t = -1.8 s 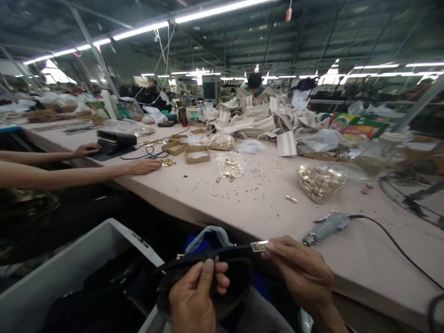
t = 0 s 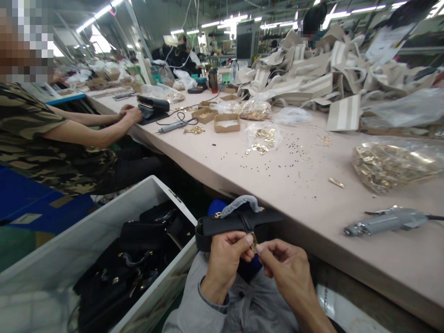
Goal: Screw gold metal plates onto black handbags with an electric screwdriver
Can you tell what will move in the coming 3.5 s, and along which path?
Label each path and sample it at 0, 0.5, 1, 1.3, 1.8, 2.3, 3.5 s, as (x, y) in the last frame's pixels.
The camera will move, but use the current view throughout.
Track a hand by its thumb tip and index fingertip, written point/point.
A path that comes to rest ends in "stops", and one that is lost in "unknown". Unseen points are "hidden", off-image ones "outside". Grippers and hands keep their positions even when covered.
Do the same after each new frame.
black handbag with wrapped handle: (236, 227) (239, 224) (240, 225) (240, 226) (239, 228) (239, 229) (248, 229)
gold slotted metal plate: (253, 243) (249, 244) (250, 245) (250, 248) (249, 250) (246, 251) (257, 251)
left hand: (255, 237)/(255, 246) (251, 238)/(249, 251) (253, 240)/(248, 244) (253, 242)/(247, 245) (251, 245)/(246, 247) (250, 244)/(243, 249) (260, 246)/(254, 251)
right hand: (257, 245)/(259, 256) (251, 250)/(250, 267) (250, 252)/(250, 271) (251, 253)/(250, 270) (250, 255)/(251, 274) (248, 256)/(247, 272) (258, 257)/(256, 266)

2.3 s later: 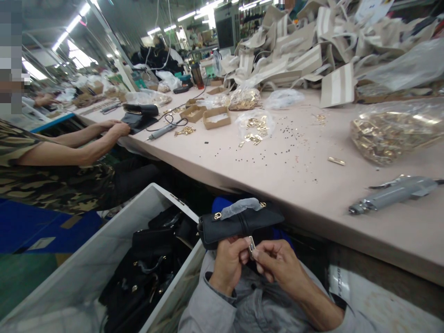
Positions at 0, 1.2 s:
black handbag with wrapped handle: (240, 225) (250, 223)
gold slotted metal plate: (250, 245) (261, 244)
left hand: (253, 238)/(247, 244) (264, 239)/(258, 244)
right hand: (252, 251)/(254, 266) (263, 250)/(262, 259)

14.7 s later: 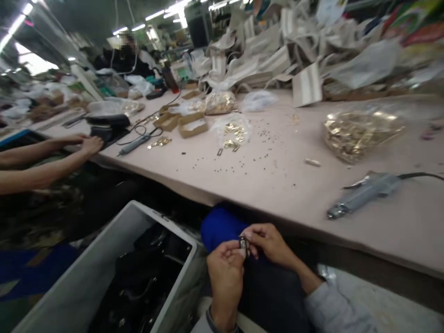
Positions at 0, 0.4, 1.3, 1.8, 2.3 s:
black handbag with wrapped handle: (269, 291) (269, 310) hidden hidden (233, 268)
gold slotted metal plate: (243, 245) (242, 251) hidden hidden (222, 252)
right hand: (242, 237)/(240, 246) (242, 245)/(240, 248) (244, 162)/(248, 168) (215, 156)/(208, 154) (199, 160)/(202, 159)

